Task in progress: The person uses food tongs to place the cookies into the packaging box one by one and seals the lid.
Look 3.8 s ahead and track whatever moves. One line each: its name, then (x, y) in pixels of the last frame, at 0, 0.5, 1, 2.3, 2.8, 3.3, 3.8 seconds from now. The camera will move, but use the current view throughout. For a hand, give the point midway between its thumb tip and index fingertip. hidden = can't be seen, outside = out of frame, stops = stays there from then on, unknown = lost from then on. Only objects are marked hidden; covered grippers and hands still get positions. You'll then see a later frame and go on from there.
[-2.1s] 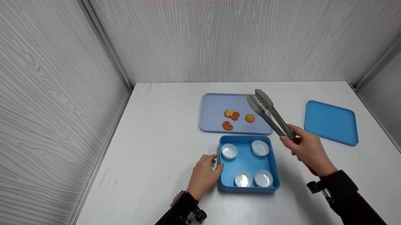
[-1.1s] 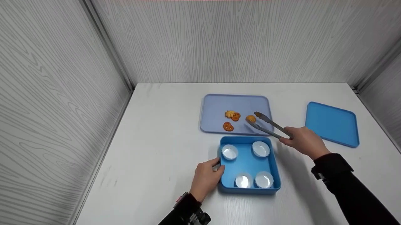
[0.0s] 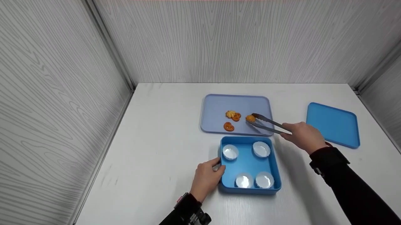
metal food tongs with red loop: (278, 128) (281, 129) (298, 142) (302, 157) (301, 157) (300, 153) (288, 138)
round golden cookie: (251, 119) (251, 118) (260, 127) (262, 145) (256, 148) stops
right hand: (279, 130) (283, 133) (302, 145) (302, 157) (301, 156) (299, 153) (291, 141)

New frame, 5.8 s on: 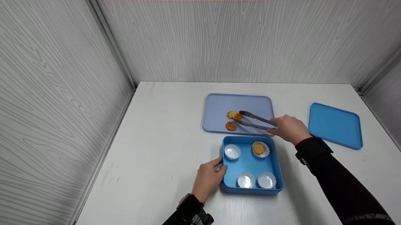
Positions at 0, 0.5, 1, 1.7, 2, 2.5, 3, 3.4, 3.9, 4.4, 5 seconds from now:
metal food tongs with red loop: (264, 124) (269, 126) (274, 127) (273, 126) (275, 127) (280, 129) (282, 128) (283, 129) (277, 145) (271, 152) (268, 149)
brown pretzel-shaped cookie: (238, 116) (244, 118) (247, 121) (253, 120) (253, 123) (256, 122) (256, 120) (254, 120) (237, 138) (233, 149) (234, 148)
right hand: (266, 127) (274, 128) (278, 129) (278, 130) (280, 131) (283, 132) (285, 132) (287, 133) (278, 145) (273, 152) (271, 150)

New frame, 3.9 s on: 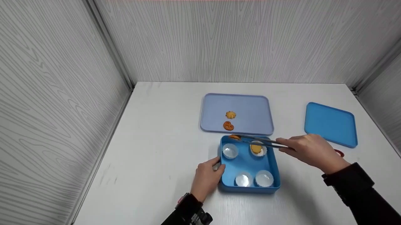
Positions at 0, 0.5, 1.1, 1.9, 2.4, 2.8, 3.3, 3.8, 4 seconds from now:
metal food tongs with red loop: (274, 144) (268, 151) (265, 148) (267, 148) (274, 146) (275, 132) (268, 126) (260, 124) (258, 124)
brown pretzel-shaped cookie: (235, 137) (231, 148) stops
right hand: (275, 144) (270, 151) (268, 148) (271, 147) (276, 145) (277, 134) (271, 129) (262, 128) (260, 128)

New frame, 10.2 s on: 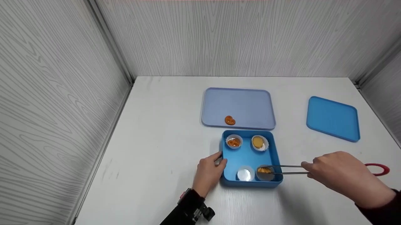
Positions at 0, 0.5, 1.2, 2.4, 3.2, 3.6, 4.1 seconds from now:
metal food tongs with red loop: (306, 169) (304, 169) (310, 168) (307, 149) (289, 129) (276, 125) (260, 124)
right hand: (307, 173) (307, 172) (312, 170) (308, 150) (287, 131) (273, 126) (260, 127)

